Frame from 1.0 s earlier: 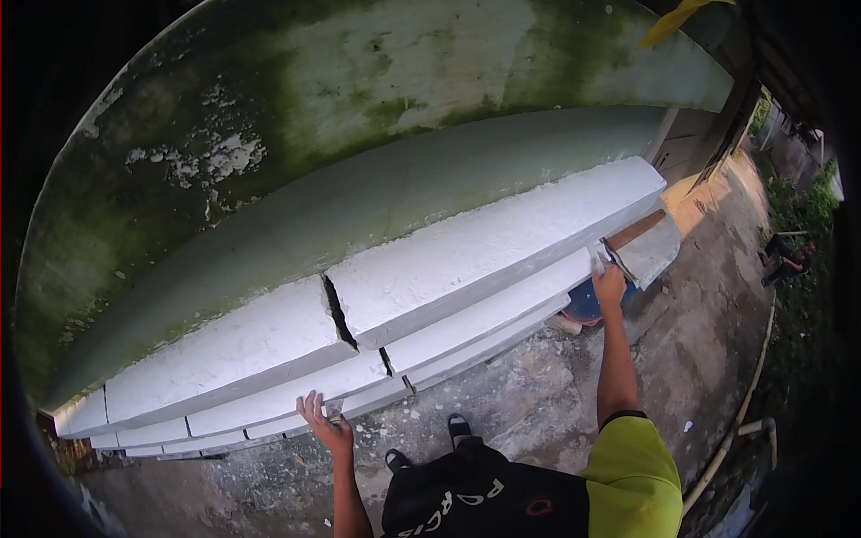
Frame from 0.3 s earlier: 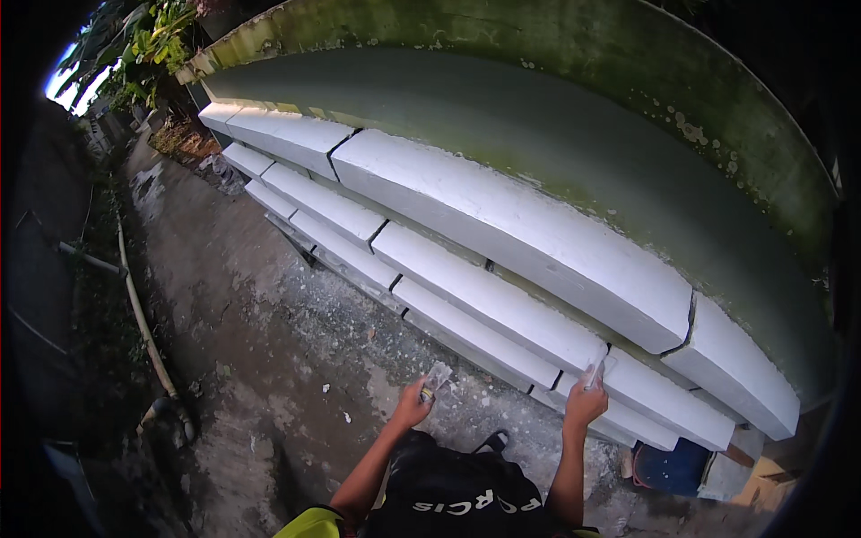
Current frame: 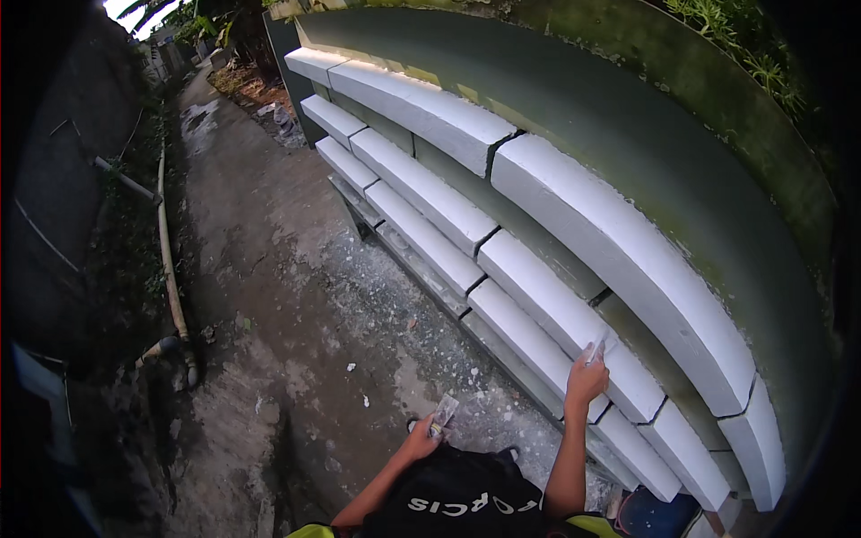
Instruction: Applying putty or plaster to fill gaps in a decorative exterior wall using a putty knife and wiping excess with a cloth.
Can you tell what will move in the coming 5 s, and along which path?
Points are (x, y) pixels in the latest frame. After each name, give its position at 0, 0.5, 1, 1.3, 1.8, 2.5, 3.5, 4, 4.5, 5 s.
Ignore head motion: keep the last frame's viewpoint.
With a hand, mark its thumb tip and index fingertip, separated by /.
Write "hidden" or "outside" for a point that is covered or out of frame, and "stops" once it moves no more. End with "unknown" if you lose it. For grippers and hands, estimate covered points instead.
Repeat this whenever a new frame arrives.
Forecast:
metal putty knives with yellow label: (443, 414) (375, 365) (335, 288) (342, 229) (348, 166) (353, 157) (295, 161) (294, 158) (278, 160) (286, 136)
white plaster-covered scraper: (599, 348) (482, 248) (475, 240) (422, 195) (431, 201) (391, 167) (352, 130) (312, 108) (289, 145) (300, 145)
left hand: (439, 435)/(441, 415) (378, 384)/(379, 368) (341, 304)/(344, 289) (354, 240)/(353, 231) (362, 167)/(354, 163) (340, 162)/(353, 146) (285, 170)/(296, 155) (290, 163)/(297, 154) (271, 165)/(277, 162) (286, 141)/(290, 139)
right hand: (588, 348)/(599, 347) (469, 252)/(483, 238) (462, 249)/(476, 225) (414, 211)/(430, 194) (424, 210)/(438, 201) (383, 172)/(398, 166) (344, 131)/(358, 131) (303, 114)/(315, 110) (283, 146)/(293, 145) (298, 143)/(303, 149)

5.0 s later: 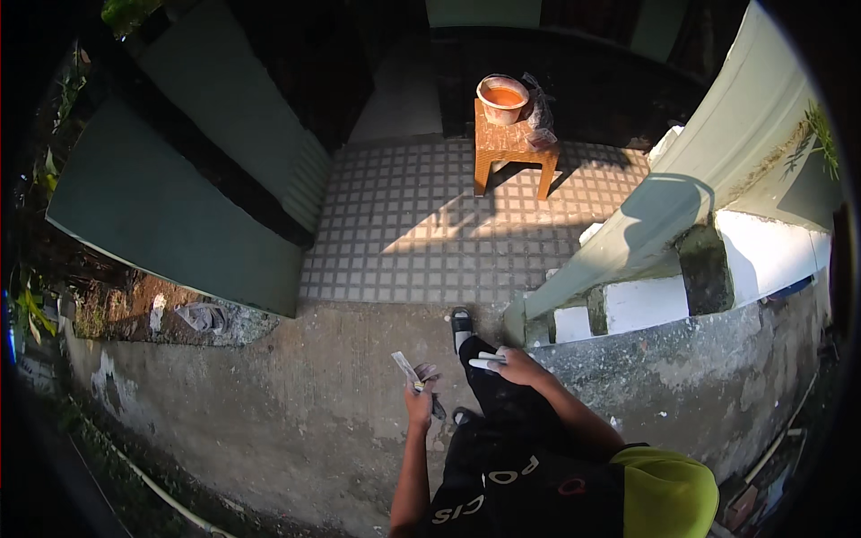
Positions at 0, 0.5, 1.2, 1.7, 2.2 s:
metal putty knives with yellow label: (410, 374) (357, 402) (383, 175) (452, 157) (480, 161)
white plaster-covered scraper: (487, 360) (460, 256) (500, 291) (528, 206) (502, 162)
left hand: (433, 381)/(424, 369) (356, 388)/(364, 386) (399, 177)/(396, 181) (459, 165)/(453, 164) (486, 161)/(483, 161)
right hand: (486, 364)/(495, 360) (460, 258)/(468, 261) (497, 291)/(500, 304) (520, 202)/(525, 215) (503, 162)/(508, 164)

